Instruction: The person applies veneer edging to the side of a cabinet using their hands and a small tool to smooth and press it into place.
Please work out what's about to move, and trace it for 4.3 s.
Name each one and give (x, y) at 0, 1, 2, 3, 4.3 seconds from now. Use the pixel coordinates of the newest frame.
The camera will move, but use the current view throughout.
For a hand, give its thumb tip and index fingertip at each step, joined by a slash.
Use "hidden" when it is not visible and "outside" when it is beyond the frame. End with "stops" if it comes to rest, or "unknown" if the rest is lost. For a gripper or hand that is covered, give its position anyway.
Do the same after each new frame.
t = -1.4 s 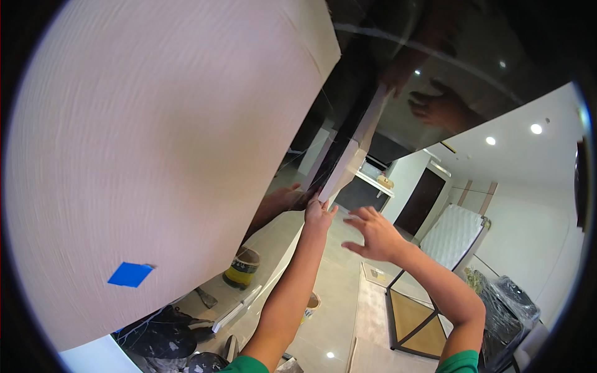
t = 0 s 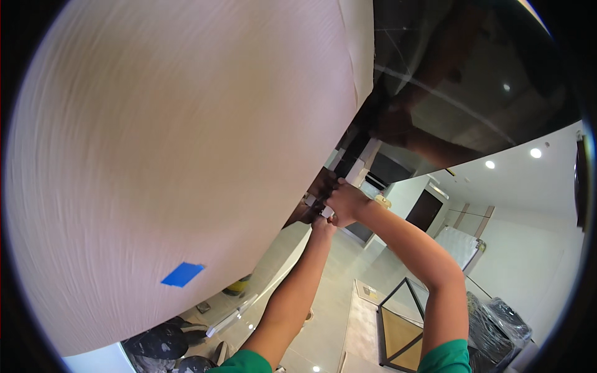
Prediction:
left hand: (317, 201)/(323, 194) (316, 210)/(316, 209) (317, 211)/(317, 212) (304, 192)/(298, 189) (343, 151)/(335, 167)
right hand: (336, 220)/(336, 206) (346, 257)/(346, 249) (370, 351)/(371, 343) outside outside

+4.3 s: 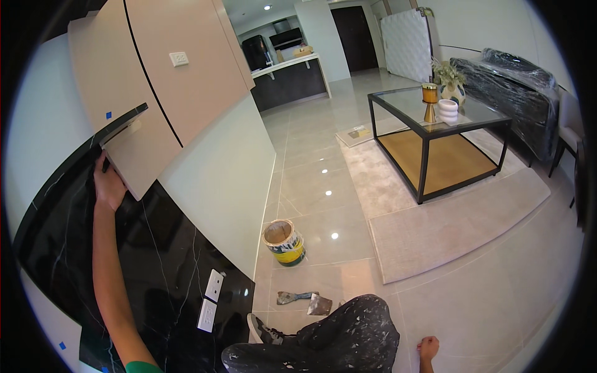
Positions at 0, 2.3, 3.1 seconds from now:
left hand: (98, 152)/(124, 149) (143, 204)/(138, 202) (254, 213)/(254, 224)
right hand: (427, 338)/(425, 341) (329, 202)/(330, 210) (305, 100)/(312, 119)

